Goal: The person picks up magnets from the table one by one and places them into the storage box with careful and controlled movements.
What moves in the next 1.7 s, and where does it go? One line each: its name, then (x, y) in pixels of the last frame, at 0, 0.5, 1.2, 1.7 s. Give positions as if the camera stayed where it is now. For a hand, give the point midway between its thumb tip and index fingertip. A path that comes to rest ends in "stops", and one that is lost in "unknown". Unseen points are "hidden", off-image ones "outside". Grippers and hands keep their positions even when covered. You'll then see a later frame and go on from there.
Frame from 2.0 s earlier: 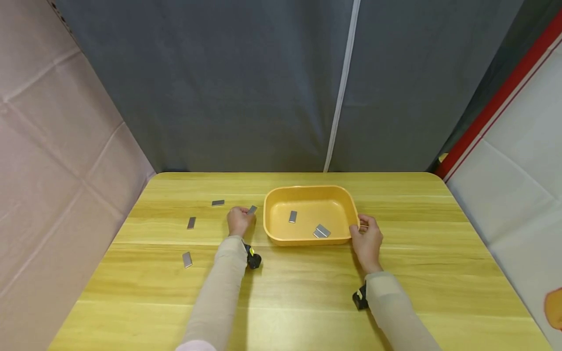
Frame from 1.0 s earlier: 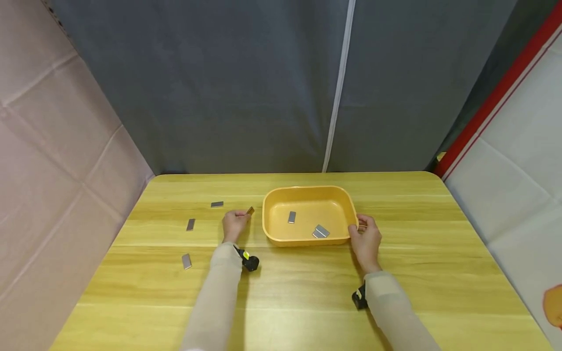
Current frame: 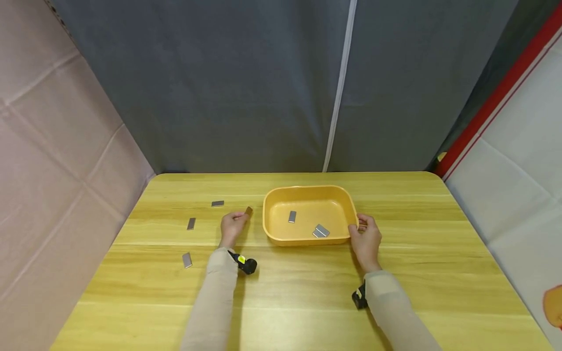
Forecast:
small silver rectangular magnet: (249, 212) (249, 209) (257, 202) (270, 203)
left hand: (245, 216) (247, 214) (256, 207) (267, 206)

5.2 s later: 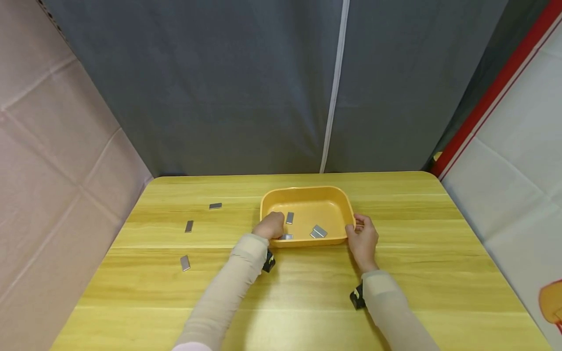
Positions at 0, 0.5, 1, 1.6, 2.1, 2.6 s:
left hand: (281, 232) (281, 232) (281, 230) (287, 218) (277, 209) (253, 211)

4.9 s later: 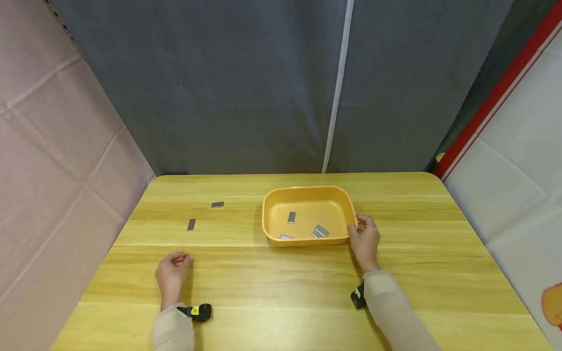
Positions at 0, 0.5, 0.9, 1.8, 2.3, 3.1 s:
small silver rectangular magnet: (188, 261) (186, 260) (187, 259) (193, 257) (201, 256) (249, 235)
left hand: (184, 258) (184, 261) (183, 261) (189, 261) (198, 256) (246, 234)

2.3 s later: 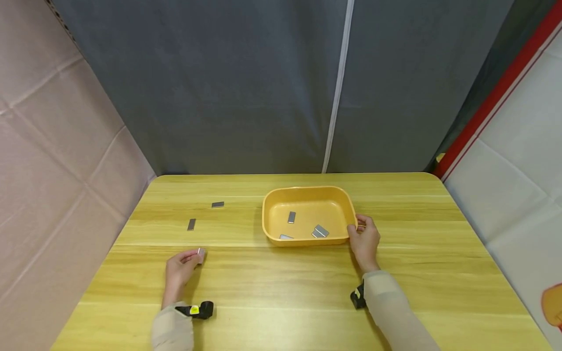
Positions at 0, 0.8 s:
small silver rectangular magnet: (201, 255) (249, 235)
left hand: (198, 255) (246, 234)

